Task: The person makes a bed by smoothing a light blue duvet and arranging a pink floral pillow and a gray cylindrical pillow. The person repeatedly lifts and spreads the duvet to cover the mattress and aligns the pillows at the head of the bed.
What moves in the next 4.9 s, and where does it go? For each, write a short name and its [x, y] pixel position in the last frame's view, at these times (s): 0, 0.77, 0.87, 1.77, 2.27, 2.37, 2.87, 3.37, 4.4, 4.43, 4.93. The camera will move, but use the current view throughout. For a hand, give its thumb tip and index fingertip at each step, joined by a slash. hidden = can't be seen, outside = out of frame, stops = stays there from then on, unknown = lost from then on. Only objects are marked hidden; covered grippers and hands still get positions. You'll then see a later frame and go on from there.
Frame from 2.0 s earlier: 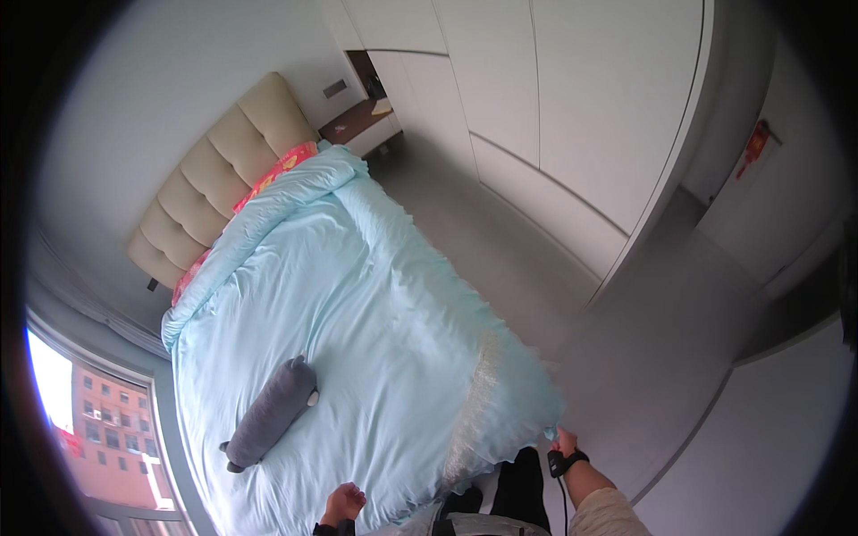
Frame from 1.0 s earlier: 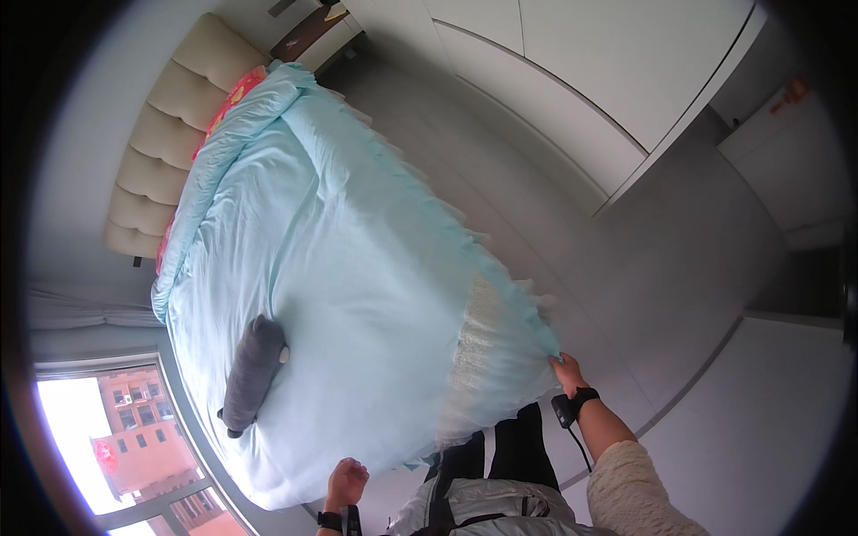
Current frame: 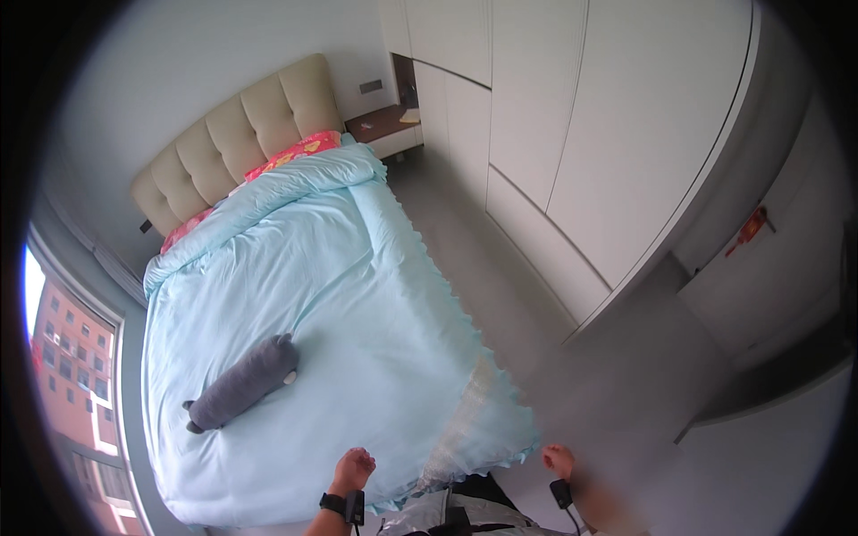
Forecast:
left hand: [360, 451]/[360, 453] [406, 436]/[406, 439] [429, 435]/[429, 439] [471, 378]/[472, 382] [456, 377]/[458, 380] [454, 379]/[456, 383] [487, 355]/[490, 360] [490, 335]/[493, 339] [392, 336]/[395, 337] [391, 339]/[394, 340] [389, 296]/[392, 297]
right hand: [546, 451]/[545, 455] [605, 422]/[606, 426] [625, 422]/[625, 426] [649, 375]/[651, 379] [627, 358]/[629, 361] [623, 349]/[625, 353] [629, 324]/[632, 327] [624, 309]/[627, 313] [519, 253]/[521, 256] [515, 252]/[517, 254] [499, 218]/[500, 218]

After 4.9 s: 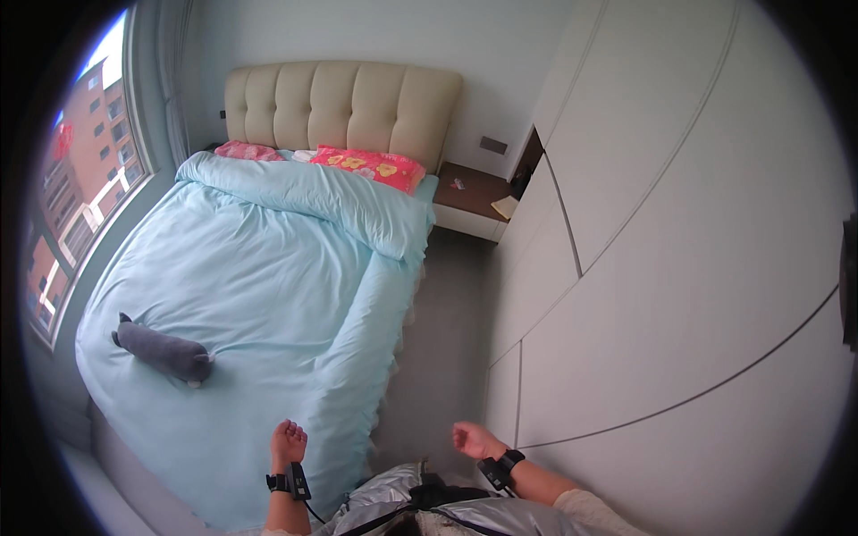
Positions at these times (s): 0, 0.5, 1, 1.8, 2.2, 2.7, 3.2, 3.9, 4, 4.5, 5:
light blue duvet: [248, 295] [248, 295] [248, 295] [248, 295] [266, 258] [274, 250] [294, 220] [311, 201] [308, 206] [289, 214] [300, 208]
left hand: [286, 421]/[287, 425] [306, 374]/[308, 377] [294, 346]/[295, 349] [292, 368]/[295, 368] [319, 331]/[321, 331] [348, 270]/[348, 271] [386, 219]/[387, 231] [387, 213]/[388, 220] [391, 222]/[394, 228] [389, 229]/[389, 235] [399, 237]/[397, 244]
right hand: [457, 431]/[459, 431] [466, 389]/[467, 390] [449, 334]/[450, 337] [416, 264]/[414, 278] [416, 259]/[415, 259] [420, 243]/[420, 248] [420, 240]/[417, 248] [422, 204]/[419, 212] [435, 197]/[430, 202] [434, 202]/[429, 208] [442, 209]/[440, 213]

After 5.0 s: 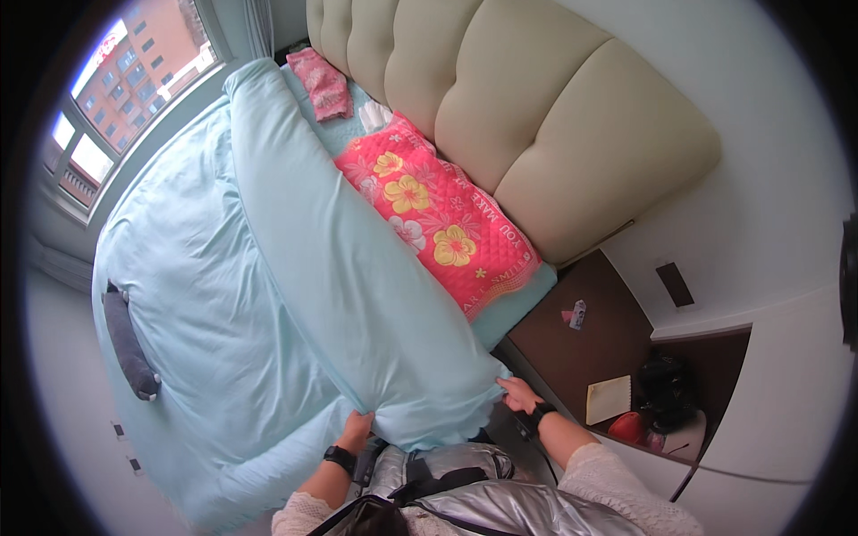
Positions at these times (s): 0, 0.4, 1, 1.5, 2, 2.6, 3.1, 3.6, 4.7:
light blue duvet: [248, 288] [246, 276] [246, 283] [247, 296] [256, 324] [270, 344] [265, 356] [260, 351] [249, 297]
left hand: [372, 414]/[372, 411] [367, 430]/[366, 422] [366, 431]/[367, 425] [371, 426]/[370, 422] [415, 400]/[413, 393] [354, 441]/[357, 446] [339, 462]/[345, 462] [340, 479]/[345, 482] [414, 406]/[410, 398]
right hand: [497, 377]/[492, 377] [518, 284]/[513, 290] [542, 285]/[532, 292] [466, 332]/[463, 334] [481, 334]/[483, 335] [476, 320]/[476, 310] [435, 377]/[427, 358] [466, 323]/[476, 307] [484, 331]/[487, 337]

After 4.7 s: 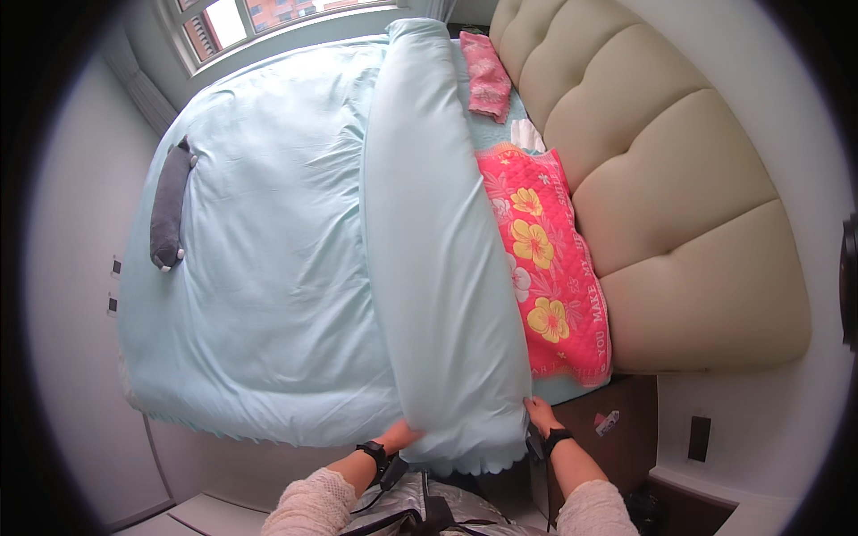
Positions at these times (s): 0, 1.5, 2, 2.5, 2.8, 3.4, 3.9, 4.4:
light blue duvet: [322, 241] [295, 247] [284, 260] [304, 230] [304, 230] [329, 237] [337, 220] [339, 211]
left hand: [427, 435]/[426, 423] [409, 442]/[411, 431] [365, 446]/[368, 443] [351, 421]/[355, 417] [349, 410]/[353, 406] [376, 416]/[379, 414] [396, 408]/[398, 407] [396, 396]/[394, 391]
right hand: [527, 398]/[525, 404] [457, 437]/[452, 421] [396, 434]/[390, 419] [493, 418]/[490, 406] [514, 410]/[520, 398] [511, 429]/[497, 433] [514, 435]/[500, 439] [517, 440]/[504, 440]

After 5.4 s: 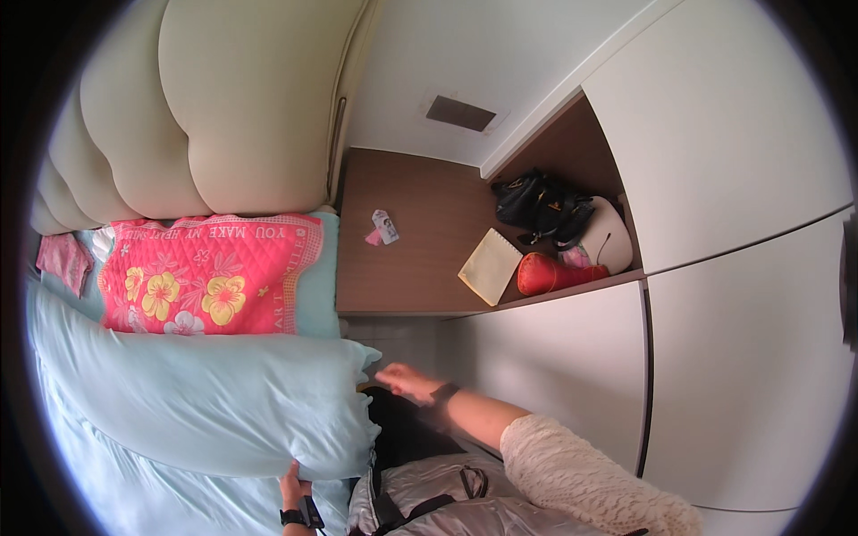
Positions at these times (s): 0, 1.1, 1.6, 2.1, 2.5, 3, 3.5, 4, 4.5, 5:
light blue duvet: [141, 456] [161, 448] [210, 471] stops
left hand: [293, 462]/[291, 457] [296, 471]/[291, 469] [307, 508]/[303, 501] outside/[328, 535] outside outside outside outside outside outside
right hand: [378, 378]/[379, 378] [356, 394]/[360, 399] [354, 397]/[358, 399] [296, 419]/[299, 417] [310, 430]/[312, 428] [298, 471]/[298, 469] [274, 472]/[275, 469] [269, 476]/[269, 473] [296, 508]/[296, 507] outside

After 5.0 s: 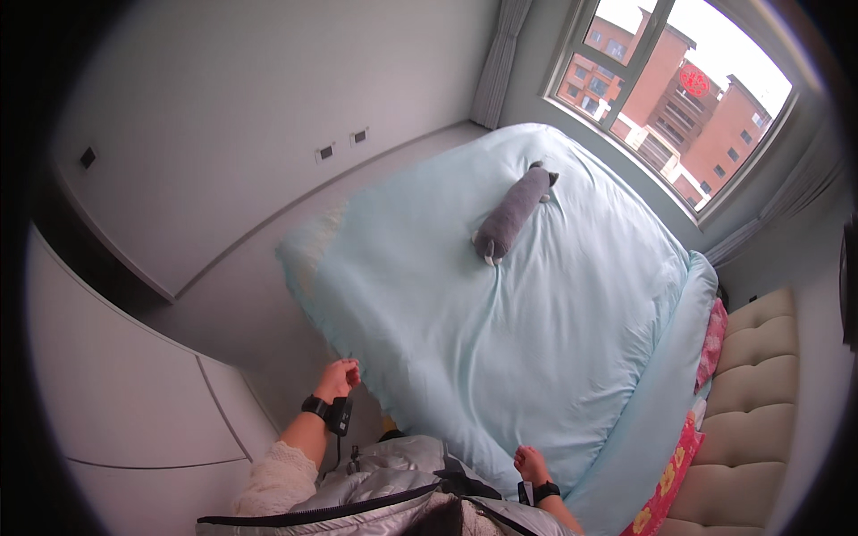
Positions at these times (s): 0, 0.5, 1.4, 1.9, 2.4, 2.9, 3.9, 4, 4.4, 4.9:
light blue duvet: [516, 322] [516, 322] [516, 322] [516, 322] [516, 322] [516, 322] [411, 212] [416, 204] stops
left hand: [352, 362]/[354, 362] [346, 349]/[348, 349] [292, 293]/[294, 293] [283, 293]/[286, 292] [272, 272]/[275, 272] [230, 269]/[232, 269] [225, 266]/[227, 266] [227, 259]/[229, 260] [227, 247]/[229, 247] [184, 247]/[185, 248]
right hand: [522, 447]/[524, 451] [520, 448]/[522, 452] [442, 386]/[443, 388] [444, 364]/[446, 366] [409, 333]/[410, 335] [330, 277]/[334, 281] [328, 275]/[329, 276] [329, 275]/[330, 276] [338, 271]/[340, 271] [293, 235]/[295, 234]

